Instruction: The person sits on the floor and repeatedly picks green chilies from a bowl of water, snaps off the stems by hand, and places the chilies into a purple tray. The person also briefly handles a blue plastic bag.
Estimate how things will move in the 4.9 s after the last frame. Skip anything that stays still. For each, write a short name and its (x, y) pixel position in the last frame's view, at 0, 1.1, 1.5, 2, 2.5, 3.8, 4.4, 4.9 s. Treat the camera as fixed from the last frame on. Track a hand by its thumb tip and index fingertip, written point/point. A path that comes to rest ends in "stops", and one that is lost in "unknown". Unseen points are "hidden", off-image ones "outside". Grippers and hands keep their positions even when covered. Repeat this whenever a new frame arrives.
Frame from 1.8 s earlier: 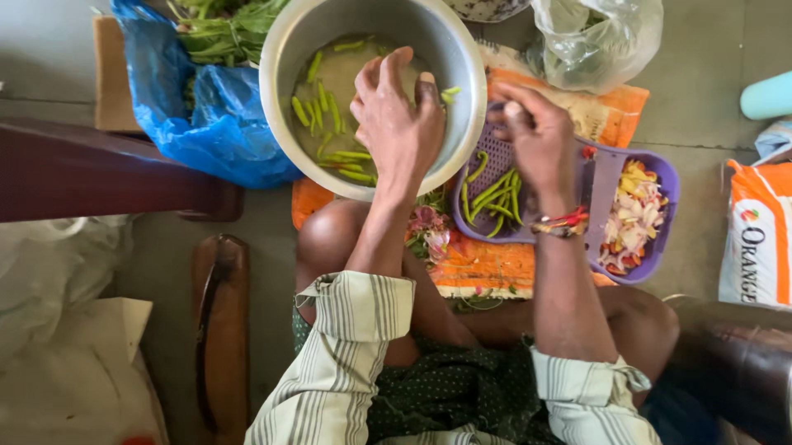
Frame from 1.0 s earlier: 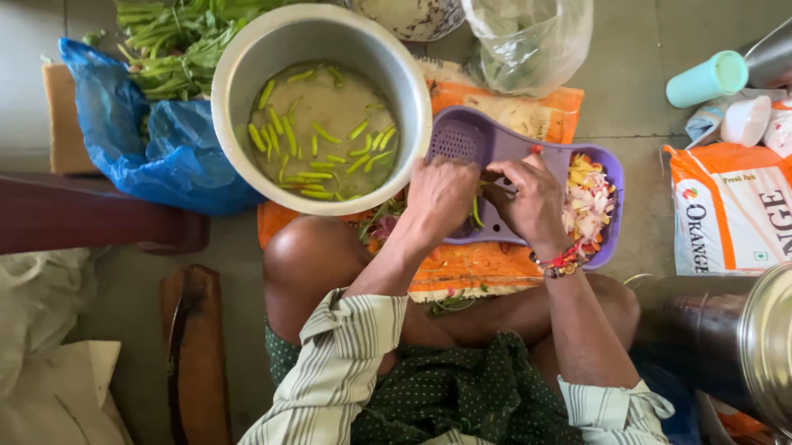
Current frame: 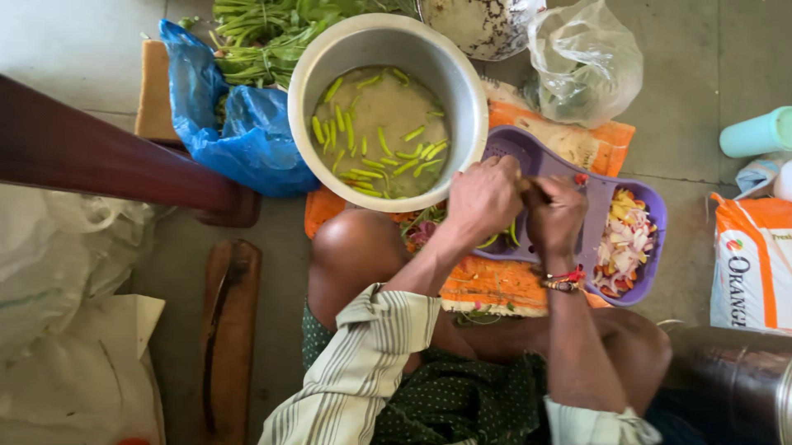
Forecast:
left hand: (516, 182)/(506, 180) (479, 125)/(473, 109) (514, 182)/(513, 174) (511, 181)/(504, 174) (425, 126)/(416, 107) (519, 188)/(523, 181) (423, 123)/(424, 107) (478, 134)/(476, 123)
right hand: (522, 181)/(520, 187) (490, 202)/(482, 183) (516, 196)/(520, 173) (521, 180)/(521, 183) (467, 134)/(466, 117) (531, 184)/(536, 187) (481, 145)/(478, 131) (467, 219)/(473, 221)

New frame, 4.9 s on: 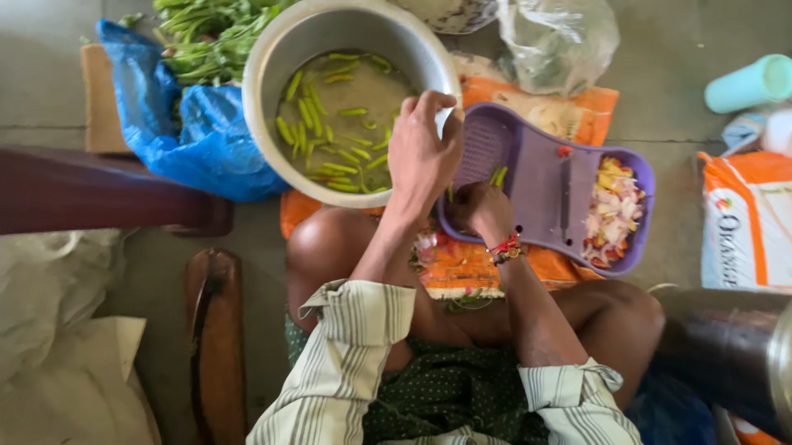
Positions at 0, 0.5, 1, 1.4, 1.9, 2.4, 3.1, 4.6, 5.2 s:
green chili: (499, 180) (519, 216) (514, 194) (509, 175) hidden hidden hidden hidden hidden
green chili: hidden hidden hidden hidden hidden hidden (539, 181) (452, 123) (499, 141)
left hand: (452, 120)/(450, 107) (505, 206)/(515, 204) (505, 209)/(500, 215) (501, 165)/(505, 163) (374, 73)/(362, 63) (508, 180)/(499, 173) (521, 184)/(517, 180) (433, 108)/(434, 94) (495, 149)/(498, 127)
right hand: (453, 205)/(459, 206) (532, 222)/(532, 215) (528, 206)/(531, 217) (513, 183)/(508, 186) (480, 150)/(481, 137) (475, 212)/(477, 196) (544, 186)/(547, 175) (482, 127)/(457, 114) (506, 148)/(512, 129)

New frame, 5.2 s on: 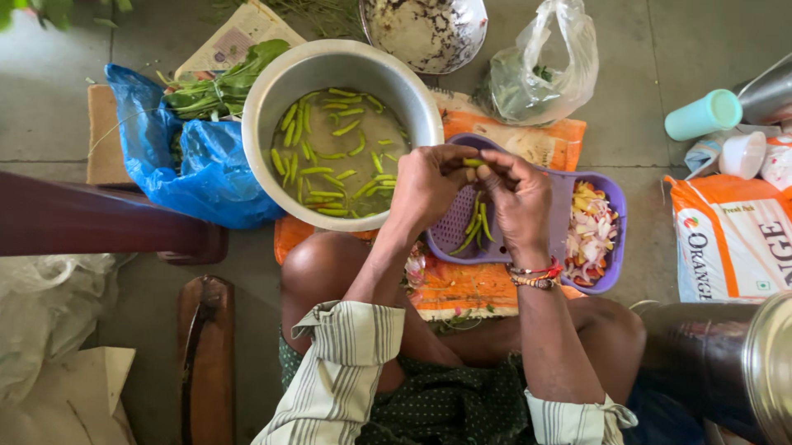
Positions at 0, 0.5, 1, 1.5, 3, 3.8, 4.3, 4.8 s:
green chili: (473, 162) (485, 184) (492, 176) (498, 168) hidden hidden hidden hidden
green chili: hidden hidden hidden hidden (498, 201) (508, 200) (512, 193) (484, 174)
left hand: (469, 169)/(471, 149) (479, 183)/(479, 178) (484, 185)/(480, 192) (465, 187)/(464, 191) (494, 211)/(487, 188) (490, 194)/(492, 189) (487, 183)/(484, 193) (482, 204)/(487, 196)
right hand: (479, 168)/(484, 151) (485, 187)/(487, 172) (504, 191)/(506, 182) (502, 169)/(495, 159) (494, 212)/(507, 192) (504, 215)/(511, 193) (527, 211)/(537, 183) (516, 201)/(506, 196)

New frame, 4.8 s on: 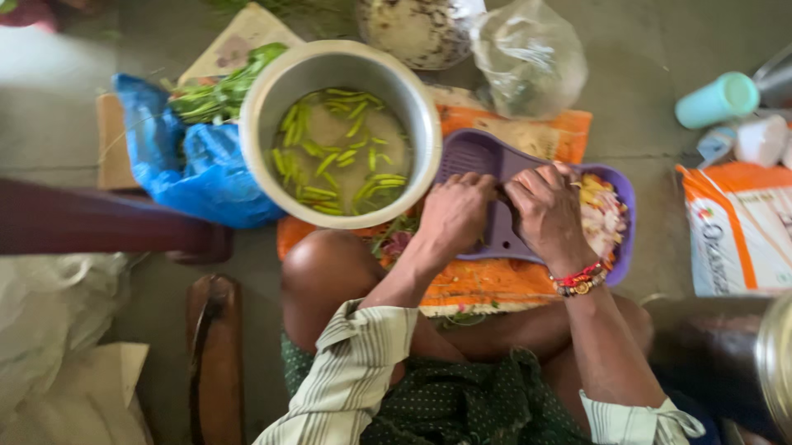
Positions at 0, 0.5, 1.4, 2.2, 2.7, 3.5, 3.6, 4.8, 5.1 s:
green chili: (484, 166) (455, 147) hidden hidden hidden hidden hidden hidden hidden
green chili: hidden hidden (495, 190) (489, 203) (485, 184) (477, 149) (476, 140) hidden hidden
left hand: (483, 197)/(488, 189) (446, 141)/(459, 142) (449, 134)/(446, 129) (476, 203)/(479, 189) (482, 195)/(484, 194) (458, 151)/(461, 141) (442, 142)/(444, 135) (472, 198)/(472, 193) (487, 197)/(491, 197)
right hand: (517, 193)/(507, 188) (462, 140)/(465, 137) (483, 229)/(470, 212) (497, 208)/(494, 200) (505, 198)/(507, 200) (492, 149)/(485, 158) (487, 143)/(480, 152) (503, 197)/(492, 185) (502, 196)/(505, 192)

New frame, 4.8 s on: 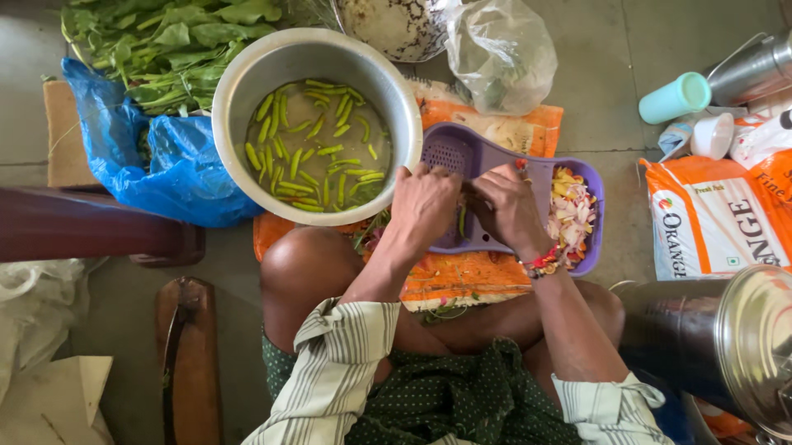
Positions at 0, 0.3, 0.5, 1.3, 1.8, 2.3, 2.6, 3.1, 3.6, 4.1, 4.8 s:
green chili: (462, 221) (462, 221) (462, 221) (482, 186) (460, 170) (437, 153) (368, 131) hidden hidden hidden hidden
left hand: (450, 193)/(449, 188) (465, 193)/(468, 193) (460, 185)/(468, 182) (481, 195)/(472, 192) (476, 189)/(469, 196) (419, 148)/(433, 154) (357, 128)/(377, 136) (352, 112)/(336, 108) (398, 120)/(395, 128) (407, 123)/(401, 129) (415, 125)/(413, 134)
right hand: (479, 192)/(469, 181) (479, 191)/(482, 188) (480, 188)/(483, 182) (497, 185)/(494, 178) (486, 198)/(487, 192) (445, 157)/(446, 153) (420, 132)/(416, 127) (460, 202)/(456, 195) (461, 214)/(449, 192) (456, 209)/(446, 188) (471, 194)/(460, 182)

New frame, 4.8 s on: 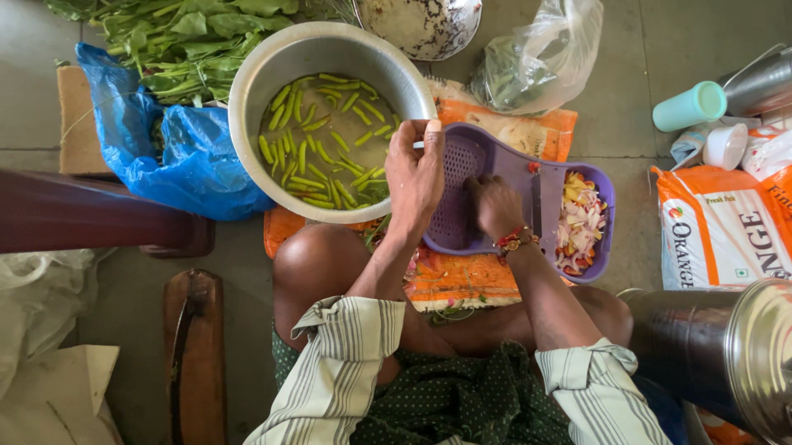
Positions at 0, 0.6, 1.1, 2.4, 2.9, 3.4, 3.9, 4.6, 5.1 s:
green chili: hidden (488, 202) (511, 199) hidden (505, 207) (517, 207) (517, 209) (414, 117) (467, 146)
left hand: (434, 125)/(430, 134) (480, 202)/(481, 193) (485, 216)/(493, 184) (477, 190)/(466, 187) (494, 217)/(493, 189) (505, 221)/(506, 209) (488, 200)/(494, 203) (415, 137)/(407, 105) (457, 158)/(450, 139)
right hand: (483, 197)/(472, 184) (496, 203)/(495, 190) (535, 192)/(531, 190) (502, 189)/(492, 184) (501, 206)/(502, 206) (512, 202)/(514, 204) (509, 200)/(512, 203) (461, 129)/(454, 103) (475, 152)/(469, 139)

